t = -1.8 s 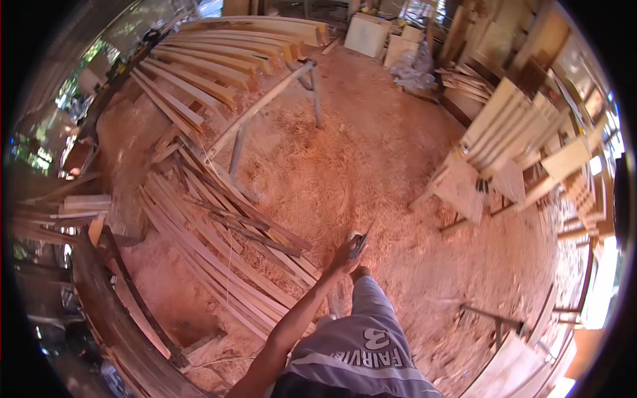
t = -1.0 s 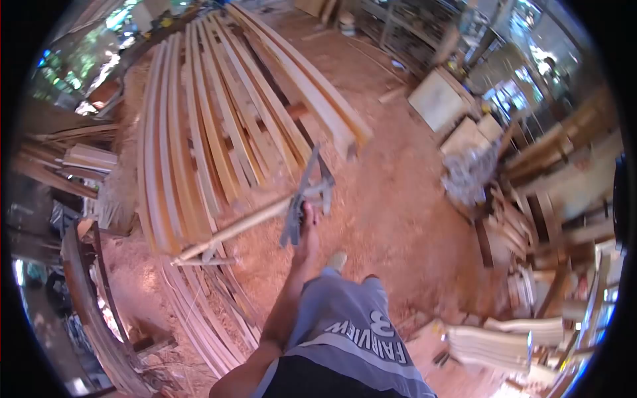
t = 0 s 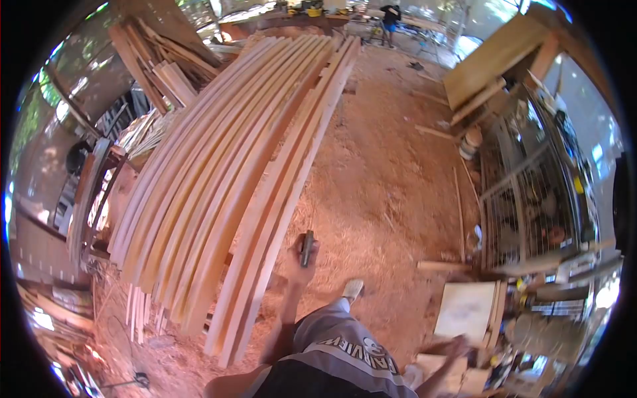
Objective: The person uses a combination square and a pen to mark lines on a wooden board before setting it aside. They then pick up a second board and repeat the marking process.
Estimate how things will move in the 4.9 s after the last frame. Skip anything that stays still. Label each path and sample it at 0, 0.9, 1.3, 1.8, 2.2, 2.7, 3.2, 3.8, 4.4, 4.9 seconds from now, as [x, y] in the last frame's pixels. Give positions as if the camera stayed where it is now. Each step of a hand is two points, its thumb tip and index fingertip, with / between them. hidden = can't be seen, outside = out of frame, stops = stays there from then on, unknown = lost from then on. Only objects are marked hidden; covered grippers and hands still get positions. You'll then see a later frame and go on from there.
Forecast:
metal combination square: [307, 247] [374, 63] [349, 38] stops
ballpoint pen with black cap: hidden hidden [431, 107] [407, 63] [391, 40] [386, 49] [375, 46] [372, 45] [369, 44] [349, 44]
left hand: [313, 238]/[311, 241] [375, 63]/[374, 58] [350, 38]/[347, 35] [347, 37]/[345, 35] [349, 41]/[347, 40] [353, 37]/[348, 39] stops
right hand: [463, 334]/[460, 333] [471, 109]/[470, 111] [419, 102]/[419, 106] [405, 78]/[405, 81] [384, 43]/[386, 46] [382, 54]/[384, 56] [371, 50]/[373, 52] [369, 50]/[370, 51] [365, 48]/[367, 50] [348, 46]/[349, 48]

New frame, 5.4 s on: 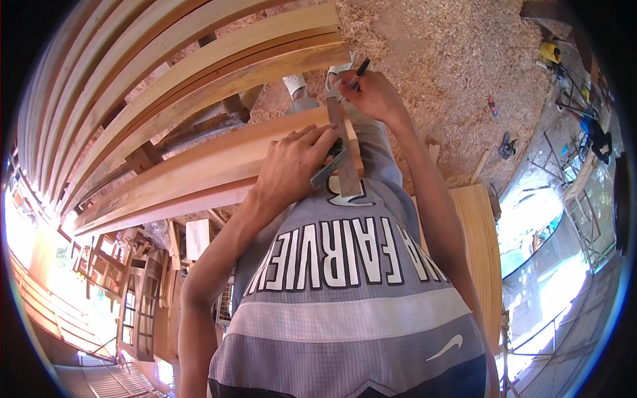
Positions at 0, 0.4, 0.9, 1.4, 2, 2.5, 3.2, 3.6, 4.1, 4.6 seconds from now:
metal combination square: [339, 152] [341, 152] [341, 149] [339, 153] [333, 152] [339, 149] [336, 147] [337, 148] [276, 231] [313, 198]
ballpoint pen with black cap: [355, 78] [359, 77] [360, 67] [348, 69] [360, 78] [358, 74] [360, 75] [392, 94] [481, 207] [400, 226]
left hand: [324, 168]/[335, 130] [323, 167]/[336, 131] [324, 163]/[335, 129] [325, 167]/[334, 132] [321, 163]/[329, 134] [320, 161]/[335, 133] [316, 160]/[332, 133] [316, 157]/[334, 131] [300, 206]/[308, 190] [329, 199]/[336, 190]
right hand: [341, 87]/[345, 86] [343, 92]/[349, 93] [341, 80]/[345, 89] [335, 76]/[341, 86] [339, 91]/[343, 91] [344, 79]/[349, 81] [344, 77]/[356, 82] [361, 112]/[362, 129] [484, 193]/[465, 181] [400, 217]/[389, 210]

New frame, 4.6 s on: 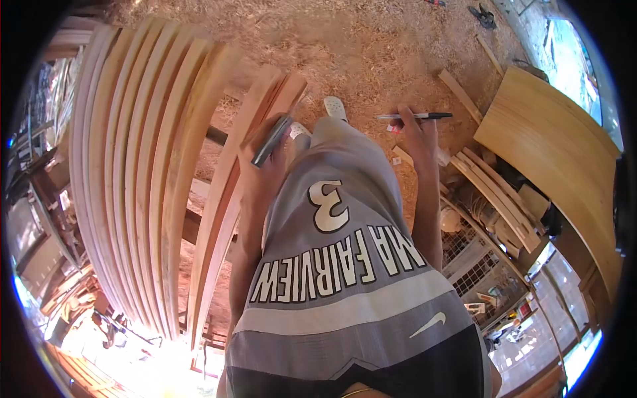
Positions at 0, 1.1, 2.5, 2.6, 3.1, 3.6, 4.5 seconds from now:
metal combination square: [272, 140] [240, 102] [239, 104] [239, 103] [241, 102] [239, 104] [291, 131]
ballpoint pen with black cap: [415, 116] [388, 110] [355, 100] [338, 94] [294, 88] [295, 79] [348, 115]
left hand: [285, 131]/[284, 120] [253, 108]/[243, 104] [251, 108]/[242, 106] [249, 108]/[242, 105] [252, 103]/[241, 101] [249, 107]/[240, 103] [309, 132]/[305, 126]
right hand: [401, 107]/[391, 114] [372, 106]/[370, 114] [342, 95]/[336, 100] [325, 88]/[316, 91] [286, 86]/[284, 91] [287, 75]/[282, 86] [331, 110]/[323, 109]

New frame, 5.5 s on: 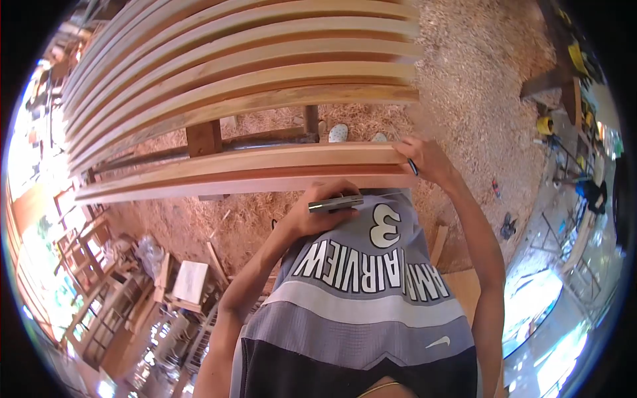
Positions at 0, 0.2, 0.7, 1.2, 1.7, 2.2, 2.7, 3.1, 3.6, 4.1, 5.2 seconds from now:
metal combination square: [336, 203] [344, 200] [373, 171] [414, 146] [421, 157] [428, 177] [422, 190] [419, 180] [420, 179] [438, 163] [427, 163]
ballpoint pen with black cap: [410, 163] [405, 165] [442, 158] [446, 212] [415, 232] [413, 239] [413, 245] [413, 237] [413, 236] [414, 211] [398, 194]
long wooden board: [239, 160] [240, 162] [279, 153] [371, 157] stops
left hand: [352, 215]/[353, 196] [364, 210]/[361, 194] [383, 179]/[380, 178] [421, 152]/[417, 157] [406, 147]/[411, 147] [418, 165]/[418, 170] [414, 183]/[411, 189] [411, 185]/[413, 186] [408, 187]/[408, 182] [429, 170]/[434, 161] [430, 153]/[439, 132]
right hand: [404, 165]/[395, 147] [399, 162]/[395, 152] [434, 161]/[431, 147] [435, 200]/[431, 206] [416, 220]/[417, 219] [416, 228]/[414, 231] [414, 232]/[409, 238] [414, 223]/[411, 230] [414, 223]/[407, 228] [410, 197]/[415, 200] [393, 192]/[398, 191]

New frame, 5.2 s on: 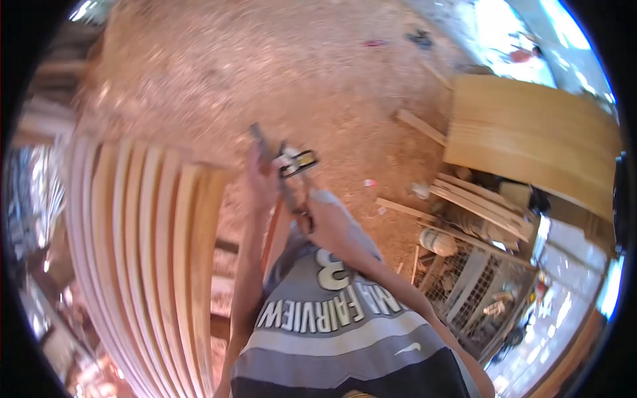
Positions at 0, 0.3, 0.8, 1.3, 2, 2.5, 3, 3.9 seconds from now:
ballpoint pen with black cap: [308, 211] [317, 209] [317, 156] [325, 154] [327, 153] [326, 151] [327, 151] [336, 127]
right hand: [302, 218]/[305, 209] [303, 210]/[306, 207] [308, 153]/[309, 156] [307, 149]/[305, 153] [314, 150]/[313, 152] [311, 149]/[311, 153] [314, 148]/[313, 153] [339, 117]/[338, 115]

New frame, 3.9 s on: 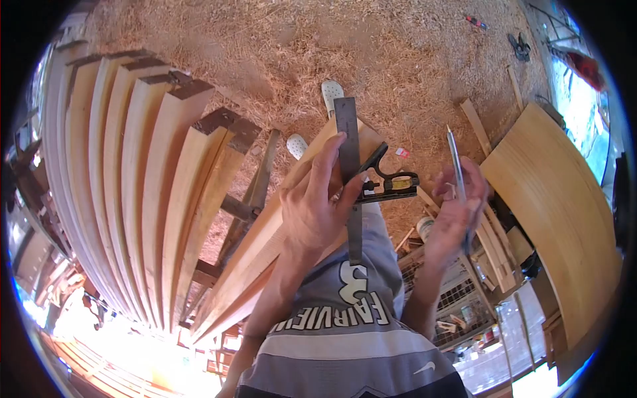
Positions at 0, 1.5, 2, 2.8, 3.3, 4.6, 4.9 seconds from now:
ballpoint pen with black cap: [459, 184] [402, 200] [402, 197] [398, 194] [392, 186] [422, 202] [420, 183]
left hand: [358, 179]/[334, 137] [355, 177]/[334, 135] [356, 176]/[334, 134] [357, 188]/[329, 138] [294, 218]/[288, 184] [368, 191]/[370, 168] [347, 168]/[324, 125]
right hand: [473, 184]/[466, 163] [384, 175]/[385, 169] [384, 172]/[388, 165] [391, 162]/[393, 171] [388, 158]/[391, 165] [408, 180]/[399, 173] [398, 161]/[390, 158]

